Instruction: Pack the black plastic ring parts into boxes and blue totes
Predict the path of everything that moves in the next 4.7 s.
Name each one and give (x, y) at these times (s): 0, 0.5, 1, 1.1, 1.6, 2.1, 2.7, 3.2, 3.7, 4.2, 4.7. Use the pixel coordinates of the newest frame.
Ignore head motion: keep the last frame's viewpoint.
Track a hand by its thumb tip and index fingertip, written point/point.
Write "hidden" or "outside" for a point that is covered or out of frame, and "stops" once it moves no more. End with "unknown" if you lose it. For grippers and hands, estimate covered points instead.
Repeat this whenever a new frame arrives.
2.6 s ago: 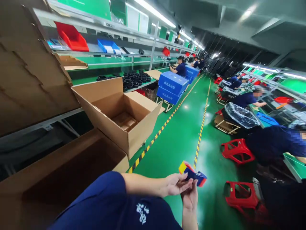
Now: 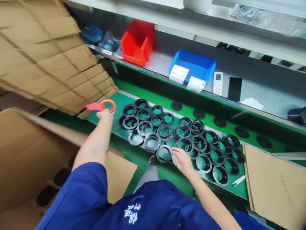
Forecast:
red and blue tape dispenser: (103, 107) (106, 106) (109, 106) stops
round black louvered vent cover: (176, 106) (176, 106) (173, 103) (173, 103) (199, 128) (228, 145) (233, 145) (234, 144) (236, 146) (235, 149) (218, 168)

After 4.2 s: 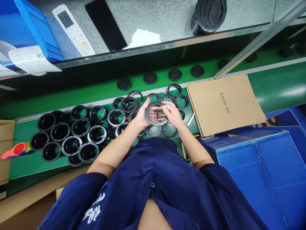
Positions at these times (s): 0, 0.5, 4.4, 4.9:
round black louvered vent cover: (156, 114) (160, 134) hidden hidden
left hand: (148, 97)/(163, 105) (159, 120)/(165, 128) unknown
right hand: (163, 108)/(157, 108) (155, 146)/(161, 124) (71, 199)/(80, 197) unknown

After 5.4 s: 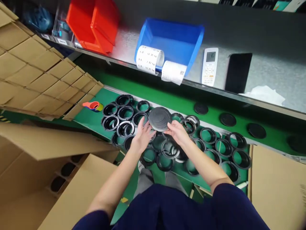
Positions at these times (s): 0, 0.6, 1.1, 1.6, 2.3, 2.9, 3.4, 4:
round black louvered vent cover: (160, 119) (183, 147) (193, 155) (194, 156) (226, 165) (222, 169) (241, 168) (77, 181)
black plastic ring: (229, 171) (229, 171) (229, 171) (229, 171) (229, 171) (228, 174) (245, 174) (65, 189)
left hand: (143, 126)/(146, 120) (182, 147)/(190, 141) (191, 147)/(207, 155) (197, 149)/(211, 159) (196, 163)/(198, 168) (191, 165)/(194, 170) (205, 180)/(204, 171) (76, 189)/(57, 181)
right hand: (167, 123)/(172, 126) (202, 154)/(199, 146) (222, 166)/(203, 157) unknown

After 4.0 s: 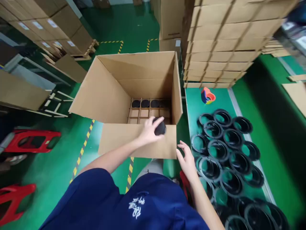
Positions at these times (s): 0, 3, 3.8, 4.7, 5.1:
right hand: (178, 151)/(177, 147) outside outside outside outside

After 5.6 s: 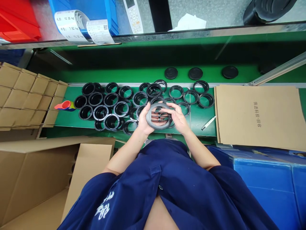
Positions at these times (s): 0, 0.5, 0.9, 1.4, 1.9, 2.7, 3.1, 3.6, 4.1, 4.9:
round black louvered vent cover: (159, 116) (158, 115) (160, 108) (153, 108) (141, 114) (144, 116) (151, 114) (155, 113) (157, 116) (161, 128)
left hand: (150, 103)/(161, 103) (149, 102)/(160, 101) (147, 100)/(157, 98) (150, 118)/(146, 97) (136, 129)/(138, 95) (141, 128)/(147, 106) (131, 105)/(146, 100) (148, 108)/(153, 100) (143, 104)/(156, 101) (156, 115)/(166, 119)
right hand: (173, 114)/(162, 111) (167, 122)/(160, 111) (167, 114)/(163, 108) (167, 106)/(157, 108) (148, 116)/(150, 112) (143, 117)/(139, 119) (150, 127)/(148, 111) (162, 115)/(165, 104) (171, 106)/(158, 109) (157, 139)/(159, 118)

